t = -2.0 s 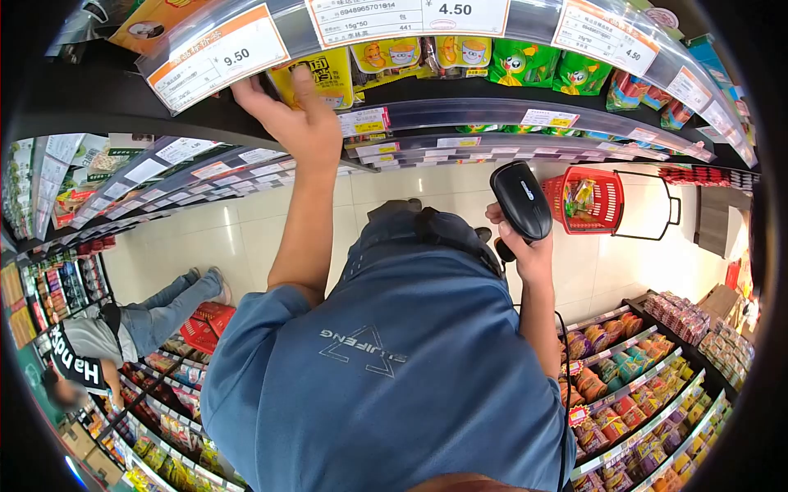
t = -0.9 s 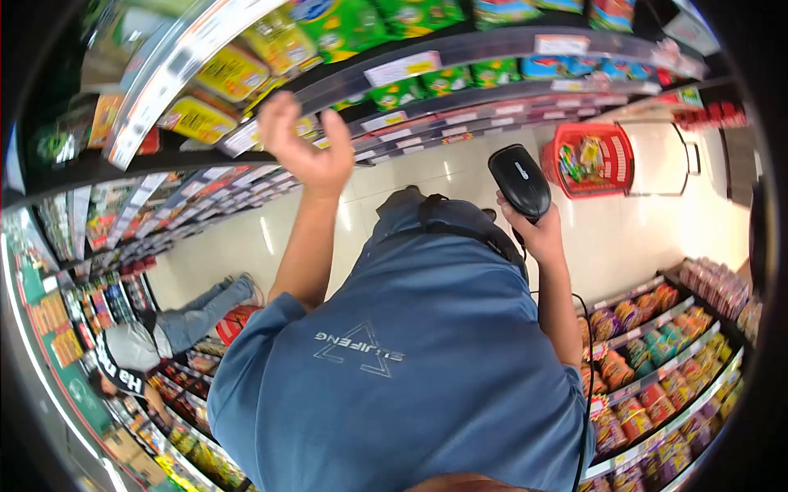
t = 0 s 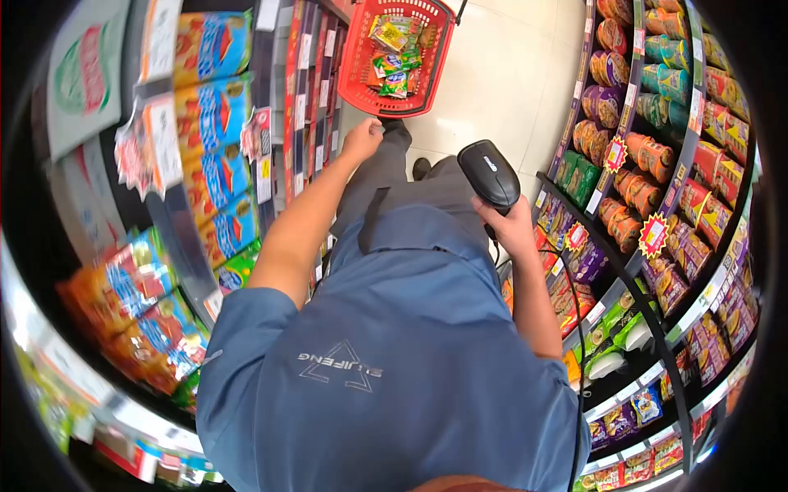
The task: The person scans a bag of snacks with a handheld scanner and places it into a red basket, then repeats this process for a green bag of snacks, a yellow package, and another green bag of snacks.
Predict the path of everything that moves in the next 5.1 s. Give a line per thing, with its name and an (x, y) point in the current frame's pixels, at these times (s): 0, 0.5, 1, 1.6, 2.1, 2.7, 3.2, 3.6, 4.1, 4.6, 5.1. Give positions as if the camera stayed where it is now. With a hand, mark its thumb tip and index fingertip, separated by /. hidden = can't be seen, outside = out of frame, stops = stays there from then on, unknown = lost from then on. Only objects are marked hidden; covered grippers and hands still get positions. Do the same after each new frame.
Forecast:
black handheld barcode scanner: (489, 176) (488, 119) (487, 132) (511, 105) (539, 190) (517, 295) (480, 300) (408, 358) (309, 406) (304, 397) (306, 386)
yellow snack package: (390, 33) (390, 33) (392, 35) (413, 20) outside (372, 184) (402, 319) (347, 367) (282, 412) (259, 423) (254, 421)
left hand: (378, 134)/(378, 124) (392, 60)/(388, 59) (392, 33)/(386, 35) (395, 3)/(406, 6) outside (271, 126)/(372, 112) (383, 333)/(378, 294) (357, 385)/(330, 359) (299, 422)/(277, 409) (269, 423)/(259, 426) (260, 423)/(249, 430)
right hand: (474, 204)/(478, 195) (480, 131)/(481, 129) (478, 140)/(480, 137) (500, 118)/(504, 117) (510, 242)/(523, 204) (491, 340)/(489, 265) (463, 323)/(462, 297) (402, 364)/(394, 350) (318, 404)/(302, 400) (317, 399)/(307, 395) (321, 391)/(313, 385)

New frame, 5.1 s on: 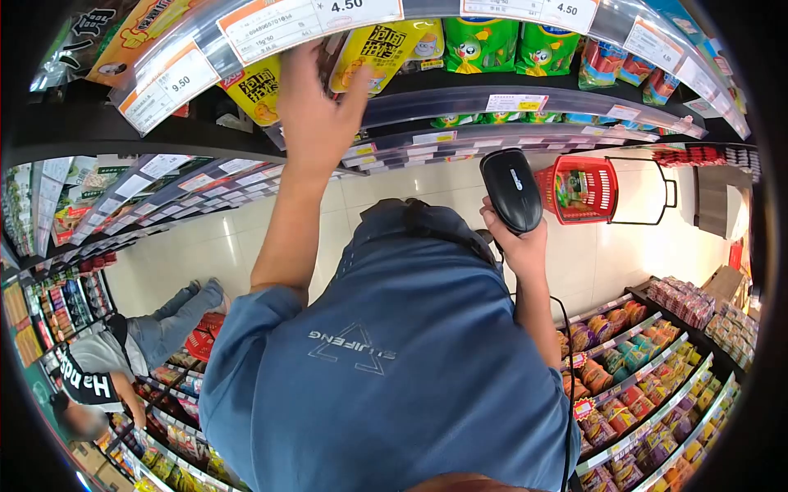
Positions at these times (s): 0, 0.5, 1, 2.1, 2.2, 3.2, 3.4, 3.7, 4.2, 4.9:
black handheld barcode scanner: (511, 191) (516, 198) (504, 190) (507, 193) (511, 198) (570, 289) (564, 302) (559, 309) (598, 289) (574, 277)
yellow snack package: (376, 52) (394, 46) (347, 54) stops
left hand: (367, 69)/(328, 29) (390, 31)/(359, 18) (387, 69)/(340, 29) (470, 179)/(487, 174) (476, 182)/(492, 178) (425, 221)/(426, 222) (481, 205)/(474, 207) (570, 179)/(566, 179) (587, 201)/(584, 202) (568, 197)/(561, 197)
right hand: (489, 217)/(492, 200) (492, 223)/(496, 209) (485, 217)/(489, 202) (488, 215)/(493, 212) (492, 218)/(497, 216) (562, 290)/(564, 296) (556, 303)/(558, 307) (554, 308)/(552, 313) (595, 286)/(592, 294) (573, 276)/(572, 280)

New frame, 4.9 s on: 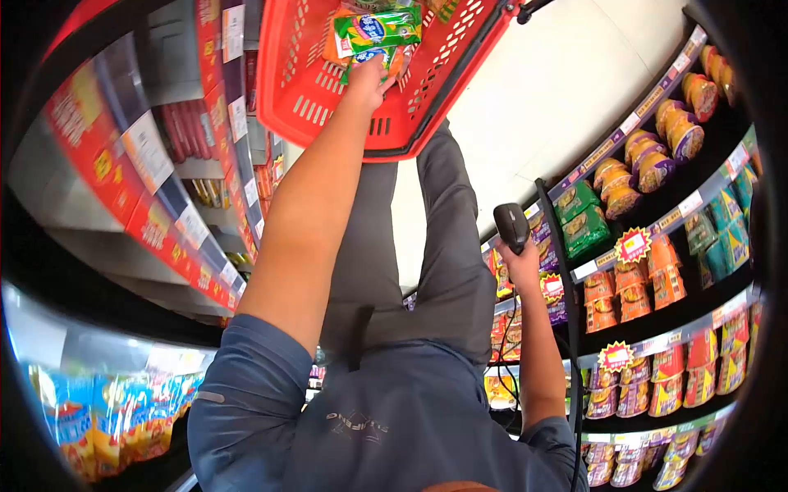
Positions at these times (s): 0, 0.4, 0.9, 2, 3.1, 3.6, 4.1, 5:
black handheld barcode scanner: (511, 228) (511, 221) (533, 259) outside outside outside outside outside
green snack bag: (377, 30) (378, 27) (379, 93) outside outside outside outside (271, 482)
left hand: (383, 53)/(381, 55) (352, 34)/(358, 41) (285, 104)/(309, 96) unknown
right hand: (499, 243)/(505, 241) (500, 234)/(505, 235) (515, 278)/(522, 277) outside outside outside outside outside/(316, 491)

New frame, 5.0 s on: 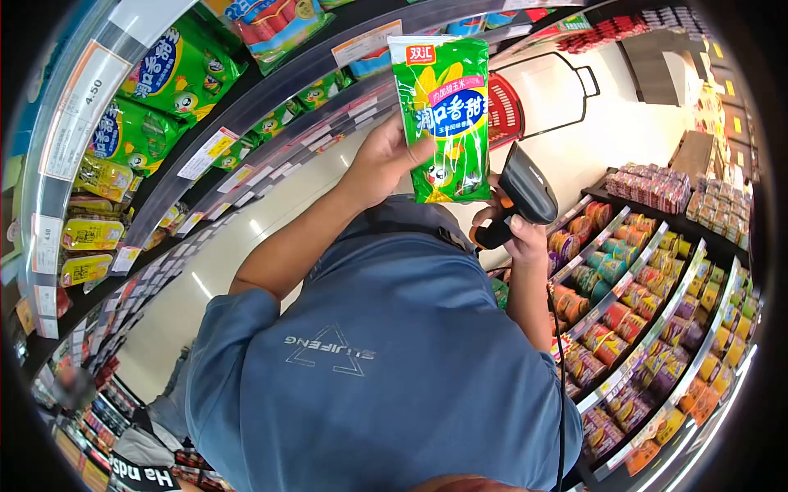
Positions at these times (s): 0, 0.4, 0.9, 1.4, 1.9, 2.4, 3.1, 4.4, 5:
black handheld barcode scanner: (527, 187) (505, 233) (454, 280) (428, 252) (376, 193) (352, 190) (416, 263) (489, 262) (532, 171)
green snack bag: (445, 119) (458, 163) (201, 233) (110, 189) (129, 164) (129, 158) (129, 146) hidden hidden
left hand: (433, 143)/(440, 112) (444, 212)/(447, 144) (225, 252)/(208, 234) (125, 207)/(97, 195) (135, 180)/(117, 158) (135, 180)/(125, 177) (135, 168)/(122, 174) (411, 123)/(405, 126) (487, 131)/(481, 133)
right hand: (514, 223)/(503, 173) (489, 266)/(489, 215) (439, 303)/(438, 266) (417, 278)/(412, 245) (367, 224)/(366, 203) (348, 222)/(349, 201) (410, 290)/(412, 279) (480, 265)/(480, 270) (529, 174)/(527, 180)

